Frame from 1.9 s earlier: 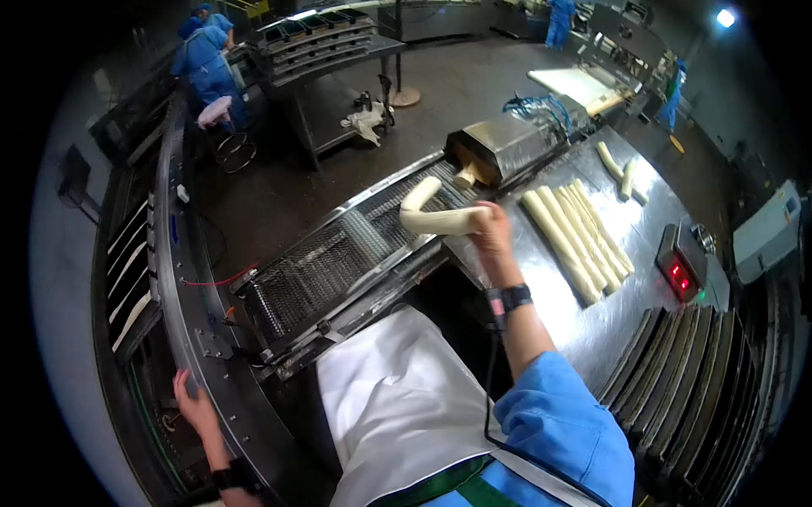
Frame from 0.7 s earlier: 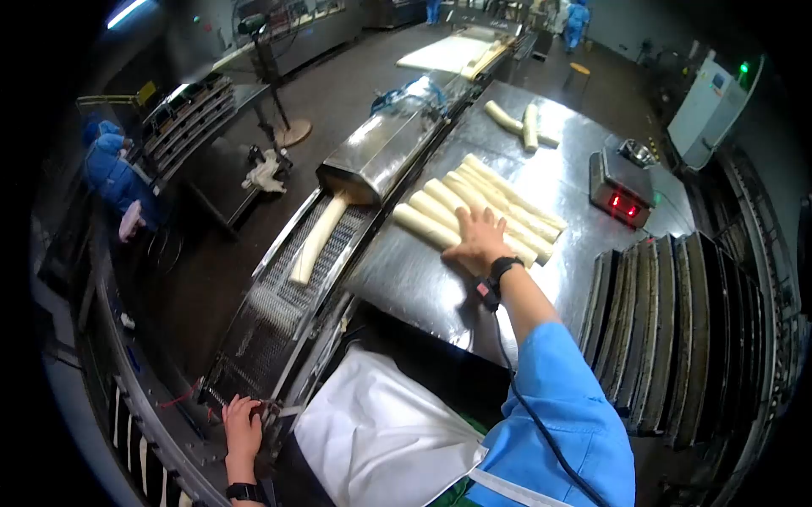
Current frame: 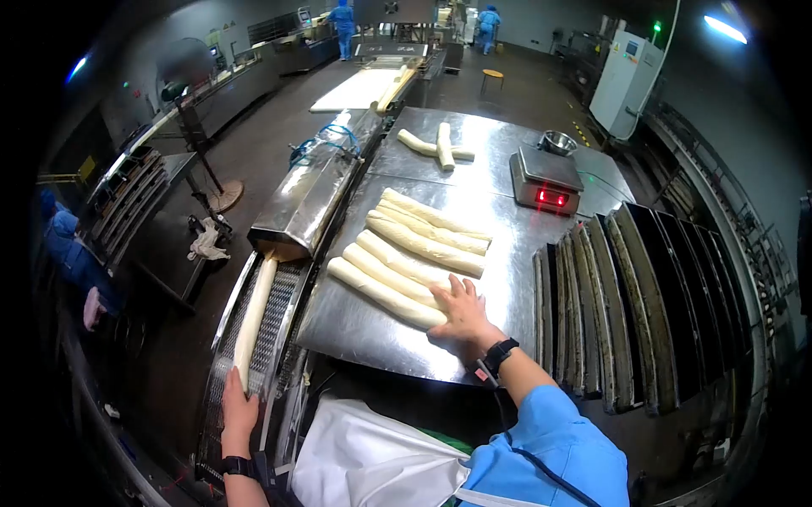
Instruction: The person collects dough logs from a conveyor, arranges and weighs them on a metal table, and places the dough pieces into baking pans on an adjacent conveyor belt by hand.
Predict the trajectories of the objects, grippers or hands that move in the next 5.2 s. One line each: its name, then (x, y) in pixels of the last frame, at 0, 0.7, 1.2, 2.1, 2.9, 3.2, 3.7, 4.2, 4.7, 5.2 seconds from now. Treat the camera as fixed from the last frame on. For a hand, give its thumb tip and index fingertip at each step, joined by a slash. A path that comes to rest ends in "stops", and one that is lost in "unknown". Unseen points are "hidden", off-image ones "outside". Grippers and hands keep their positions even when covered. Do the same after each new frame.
pale dough log: (384, 295) (368, 287) (363, 292) (363, 303) (363, 303) (363, 303) (363, 303) (363, 303) (363, 303) (337, 322)
pale dough log: (391, 278) (383, 272) (374, 275) (369, 296) (369, 296) (369, 296) (369, 296) (369, 296) (369, 296) (343, 321)
pale dough log: (406, 262) (397, 259) (387, 260) (391, 273) stops
pale dough log: (252, 323) (257, 351) (247, 382) (238, 444) (279, 455) (291, 365) (375, 303) (370, 295) (370, 295) (341, 325)
pale dough log: hidden (273, 281) (273, 281) (273, 281) (273, 281) (273, 281) (243, 377) (252, 414) (196, 463) hidden
left hand: (251, 397)/(233, 369) (257, 400)/(238, 377) (251, 432)/(231, 414) (251, 476)/(230, 468) (294, 479)/(291, 472) (220, 397)/(264, 386) (239, 433)/(217, 424) (250, 451)/(230, 441) (179, 490)/(185, 478) unknown
right hand: (432, 335)/(435, 288) (405, 324)/(405, 277) (404, 336)/(394, 301) (413, 343)/(396, 305) (359, 382)/(329, 351) (310, 390)/(308, 369) (411, 361)/(413, 331) (403, 343)/(389, 305) (404, 358)/(398, 326) (358, 362)/(355, 351)

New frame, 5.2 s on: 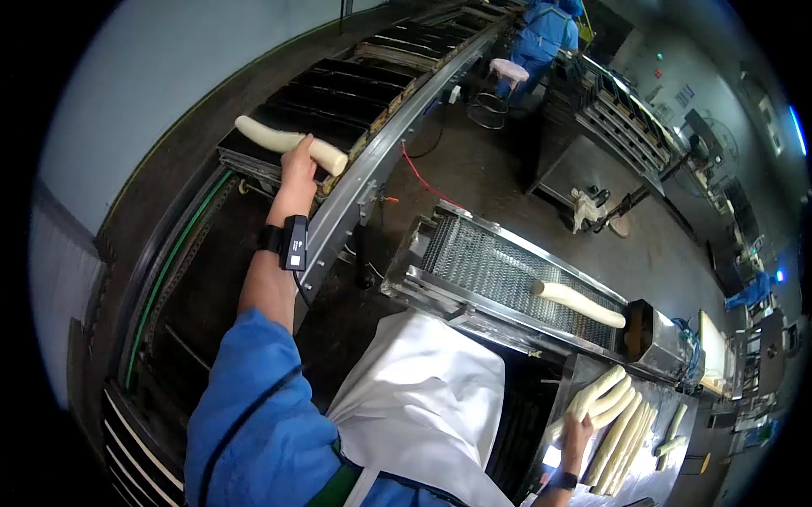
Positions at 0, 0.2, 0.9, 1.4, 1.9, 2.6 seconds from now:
pale dough log: (606, 401) (594, 362) (230, 166) stops
pale dough log: (614, 409) (605, 359) (254, 132) stops
pale dough log: (590, 395) (583, 359) (250, 181) (217, 213) (209, 218) (187, 243)
pale dough log: (289, 142) (254, 167) (202, 208) (164, 229) stops
pale dough log: (580, 303) (580, 303) (580, 303) (526, 262) (333, 112) (273, 163)
pale dough log: hidden hidden hidden (595, 321) (596, 301) (596, 275)
left hand: (310, 132)/(308, 138) (296, 140)/(276, 151) (258, 190)/(238, 188) (254, 234)/(252, 213) (236, 208)/(228, 197) (339, 184)/(335, 160)
right hand: (569, 414)/(570, 407) (625, 346)/(608, 335) (473, 178)/(467, 172) (494, 242)/(501, 231) (488, 66)/(487, 59) (558, 292)/(564, 274)

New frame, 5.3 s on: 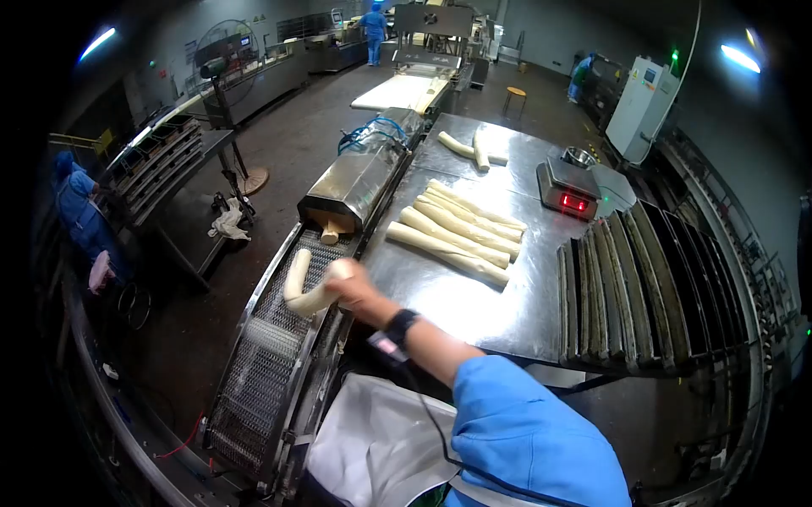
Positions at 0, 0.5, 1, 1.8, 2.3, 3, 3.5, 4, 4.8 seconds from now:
pale dough log: (454, 237) (454, 237) (454, 237) (454, 237) (442, 233) (441, 241) stops
pale dough log: (447, 252) (447, 252) (447, 252) (447, 252) (430, 245) (428, 252) stops
pale dough log: hidden hidden (430, 257) (421, 255) (418, 260) (417, 267) stops
pale dough log: (330, 233) (330, 233) (330, 233) (330, 233) (308, 283) (299, 323) (258, 390) (253, 409) (144, 436)

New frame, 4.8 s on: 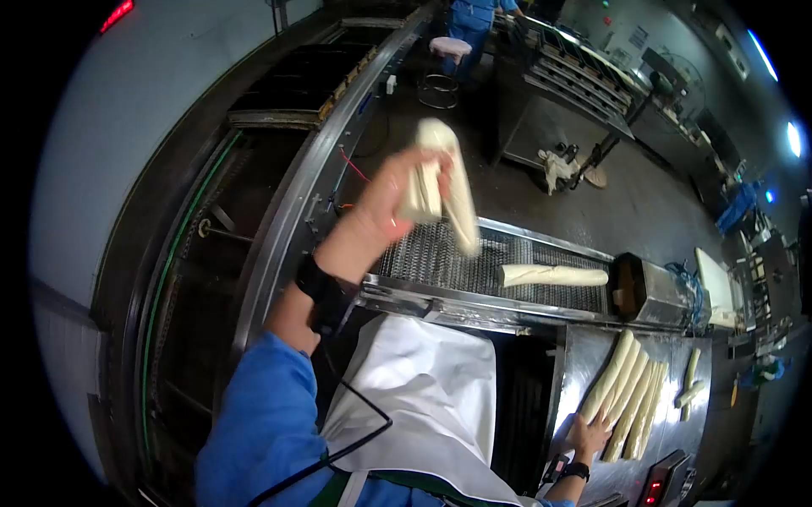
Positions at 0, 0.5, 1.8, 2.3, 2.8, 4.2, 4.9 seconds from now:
pale dough log: (627, 389) (627, 389) (626, 384) (549, 260) (220, 143) (196, 222) (181, 284)
pale dough log: (617, 383) (617, 383) (615, 380) (539, 275) (216, 168) stops
pale dough log: (606, 378) (606, 378) (601, 376) (551, 288) (209, 199) (167, 305) (167, 305)
pale dough log: (440, 158) (262, 126) stops
pale dough log: (554, 275) (554, 275) (259, 126) (206, 201) (188, 239) stops
left hand: (431, 150)/(447, 155) (441, 196)/(435, 193) (290, 123)/(294, 128) (232, 184)/(230, 190) (209, 195)/(209, 198) (223, 197)/(208, 205) (275, 247)/(260, 223)

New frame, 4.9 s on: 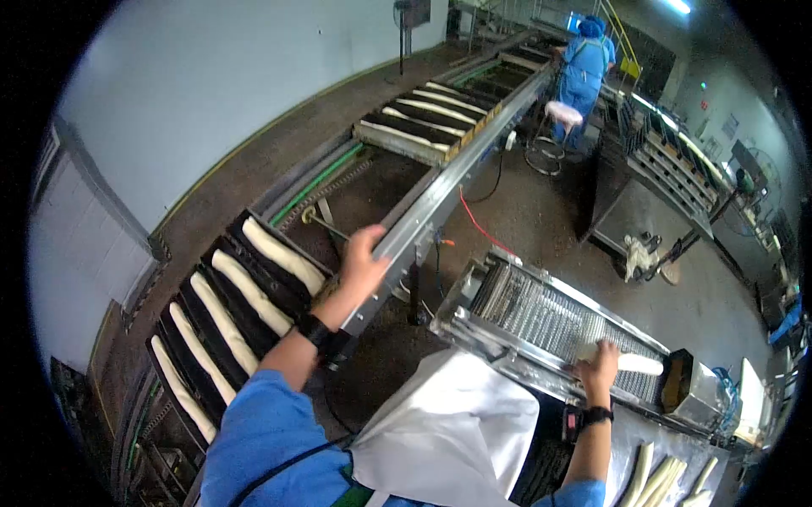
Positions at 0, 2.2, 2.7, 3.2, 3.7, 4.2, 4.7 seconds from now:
pale dough log: (625, 361) (637, 486) stops
pale dough log: hidden hidden (683, 406) (683, 406) (668, 386) (654, 374) (641, 424)

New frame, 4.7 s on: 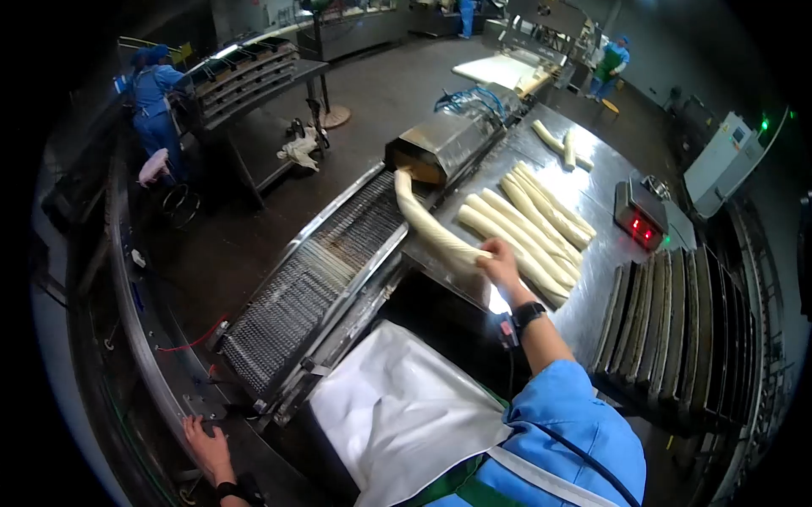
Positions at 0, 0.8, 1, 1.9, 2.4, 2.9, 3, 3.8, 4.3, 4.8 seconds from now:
pale dough log: (520, 241) (520, 241) (520, 241) (520, 241) (520, 241) (520, 241) (520, 241) (520, 241) (486, 237) (149, 251)
pale dough log: (514, 252) (514, 252) (514, 252) (514, 252) (514, 252) (514, 252) (514, 252) (514, 252) (462, 261) (145, 304)
pale dough log: (434, 231) (490, 249) (489, 245) (482, 239) (495, 252) (485, 250) (485, 250) (485, 250) (475, 248) (226, 247)
pale dough log: hidden (407, 184) (407, 184) (407, 184) (407, 184) (350, 234) (346, 235) (270, 298) (122, 466) outside
left hand: (211, 432)/(198, 421) (210, 431)/(197, 419) (210, 432)/(197, 420) (211, 431)/(198, 420) (209, 428)/(198, 418) (308, 299)/(289, 280) (319, 288)/(301, 271) (249, 306)/(262, 305) (118, 420)/(124, 418) (148, 464)/(151, 464)
right hand: (477, 260)/(481, 250) (508, 251)/(523, 235) (507, 249)/(538, 223) (494, 268)/(511, 229) (540, 288)/(568, 265) (533, 277)/(559, 248) (533, 280)/(556, 248) (515, 306)/(510, 275) (484, 292)/(482, 283) (100, 217)/(110, 243)

